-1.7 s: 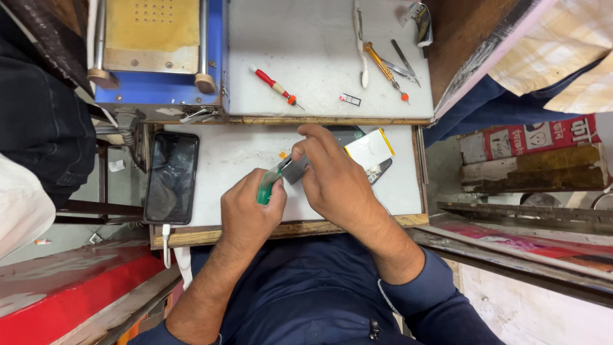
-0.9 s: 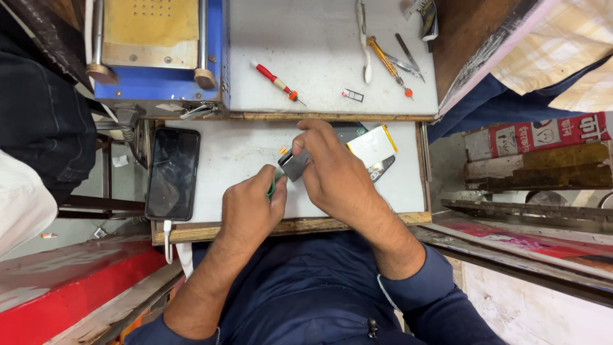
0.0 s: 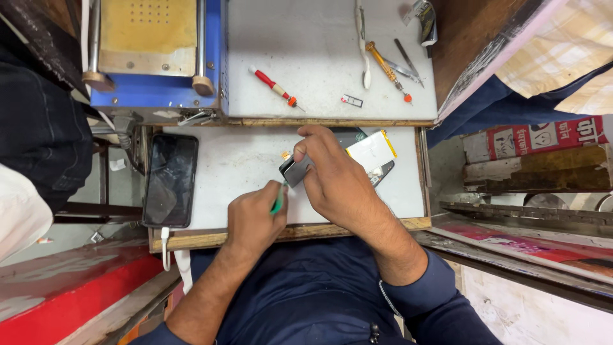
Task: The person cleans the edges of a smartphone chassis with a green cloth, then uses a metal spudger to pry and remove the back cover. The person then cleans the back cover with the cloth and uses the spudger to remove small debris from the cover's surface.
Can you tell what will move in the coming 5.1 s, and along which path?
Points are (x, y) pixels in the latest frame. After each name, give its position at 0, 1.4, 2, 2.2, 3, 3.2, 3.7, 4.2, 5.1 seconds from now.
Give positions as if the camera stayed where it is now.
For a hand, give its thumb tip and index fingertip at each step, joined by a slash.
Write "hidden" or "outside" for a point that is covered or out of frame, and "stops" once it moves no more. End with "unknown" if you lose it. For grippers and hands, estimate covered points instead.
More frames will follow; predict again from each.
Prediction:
green plastic pry card: (280, 198) (280, 206) (289, 205) (284, 211) (248, 203) (249, 198) (256, 181) (254, 184) (256, 196)
dark phone chassis frame: (292, 170) (296, 170) (293, 171) (295, 172) (299, 186) (295, 188) (291, 187) (289, 191) (296, 196)
left hand: (286, 192)/(280, 191) (289, 195)/(283, 196) (290, 207)/(282, 204) (290, 205)/(280, 208) (261, 197)/(260, 189) (261, 189)/(263, 175) (267, 173)/(272, 160) (264, 178)/(270, 169) (262, 189)/(272, 169)
right hand: (315, 172)/(303, 154) (291, 180)/(309, 162) (294, 184)/(306, 162) (295, 188)/(306, 166) (313, 193)/(305, 156) (307, 187)/(297, 155) (295, 177)/(291, 154) (289, 177)/(295, 158) (288, 185)/(282, 172)

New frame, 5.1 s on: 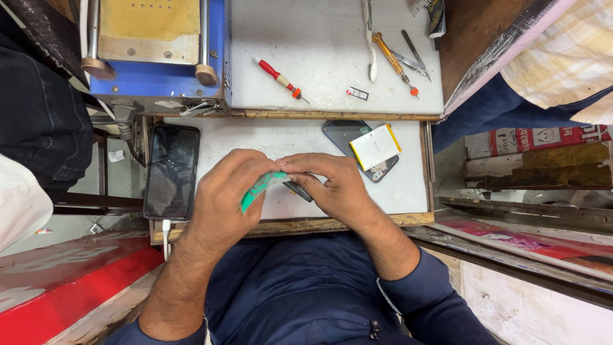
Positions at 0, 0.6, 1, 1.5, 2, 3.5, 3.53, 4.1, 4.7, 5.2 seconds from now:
green plastic pry card: (259, 189) (264, 197) (277, 202) (270, 204) (253, 205) (241, 200) (242, 203) (251, 196) (257, 190) (265, 187)
dark phone chassis frame: (299, 190) (309, 180) (315, 174) (308, 176) (292, 180) (289, 177) (288, 176) (288, 176) (296, 175) (303, 181)
phone display panel with orange flex cable: (305, 176) (296, 163) (298, 163) (290, 160) (284, 164) (281, 157) (281, 156) (278, 158) (280, 157) (283, 157)
left hand: (264, 182)/(275, 162) (266, 185)/(266, 167) (280, 189)/(276, 173) (275, 197)/(276, 178) (254, 204)/(256, 190) (254, 193)/(247, 188) (257, 192)/(250, 186) (261, 188)/(256, 182) (259, 191)/(256, 186) (267, 189)/(262, 183)
right hand: (290, 178)/(284, 165) (314, 159)/(311, 157) (303, 171)/(304, 166) (300, 173)/(296, 162) (296, 177)/(288, 167) (299, 170)/(288, 156) (299, 169)/(288, 156) (299, 171)/(286, 156) (306, 169)/(295, 151) (313, 174)/(296, 142)

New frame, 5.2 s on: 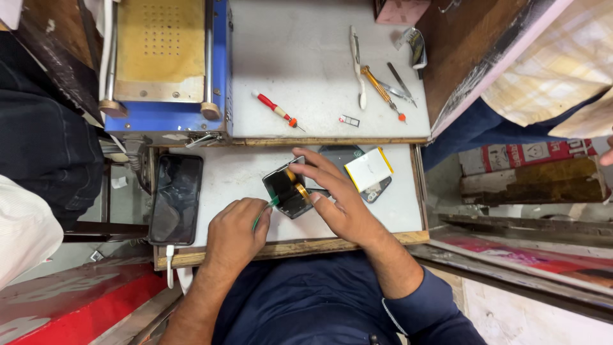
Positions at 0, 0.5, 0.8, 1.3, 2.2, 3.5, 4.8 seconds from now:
green plastic pry card: (265, 210) (257, 206) (246, 205) (212, 216) (218, 225) (225, 202) (225, 202)
dark phone chassis frame: (302, 203) (307, 205) (324, 215) (308, 206) (300, 201) stops
phone display panel with orange flex cable: (283, 180) (272, 172) (254, 181) (224, 193) (240, 202) (321, 71) (321, 71)
left hand: (267, 211)/(262, 206) (270, 197)/(270, 185) (255, 199)/(252, 188) (222, 211)/(220, 200) (230, 221)/(233, 212) (256, 221)/(264, 208) (216, 219)/(213, 214)
right hand: (311, 196)/(294, 166) (326, 202)/(333, 155) (360, 206)/(352, 178) (341, 205)/(334, 180) (314, 211)/(312, 189) (302, 226)/(285, 214) (305, 224)/(289, 216)

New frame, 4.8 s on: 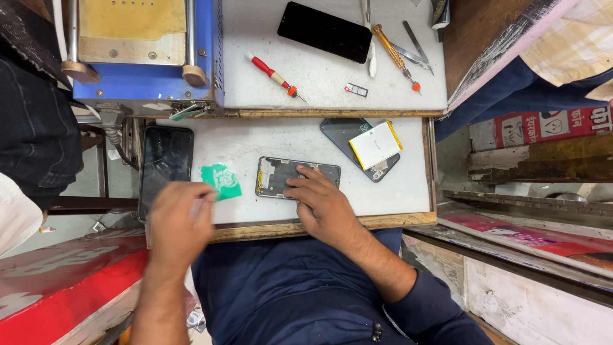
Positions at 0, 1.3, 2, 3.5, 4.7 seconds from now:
dark phone chassis frame: (298, 179) (290, 163) (298, 167) (290, 169) (291, 171)
left hand: (211, 197)/(206, 192) (297, 190)/(271, 157) (293, 188)/(280, 156) (286, 189)/(273, 156) (287, 191)/(275, 158)
right hand: (305, 203)/(288, 194) (323, 179)/(328, 148) (321, 166)/(322, 142) (311, 168)/(317, 131) (313, 167)/(318, 135)

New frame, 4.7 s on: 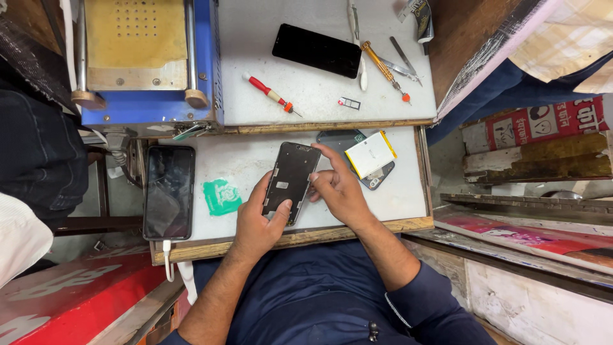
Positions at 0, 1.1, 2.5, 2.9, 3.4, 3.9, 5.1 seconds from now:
right hand: (312, 178)/(315, 146) (311, 177)/(311, 147) (324, 161)/(317, 147) (329, 160)/(319, 150) (331, 160)/(319, 154) (335, 157)/(319, 154) (327, 163)/(318, 152)

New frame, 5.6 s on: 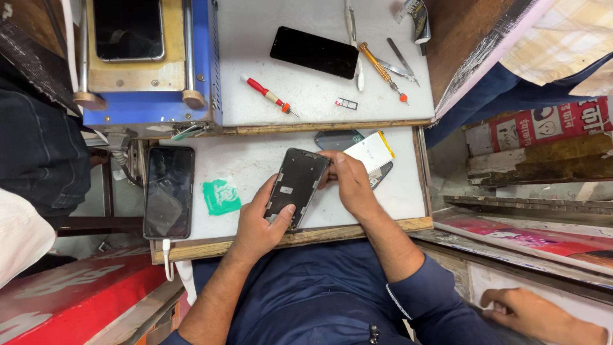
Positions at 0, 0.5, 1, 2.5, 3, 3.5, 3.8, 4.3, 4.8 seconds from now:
right hand: (334, 157)/(315, 158) (332, 154)/(315, 160) (323, 155)/(324, 147) (323, 160)/(325, 152) (325, 159)/(324, 154) (327, 160)/(323, 152) (328, 157)/(321, 148) (324, 159)/(321, 148) (318, 159)/(326, 154)

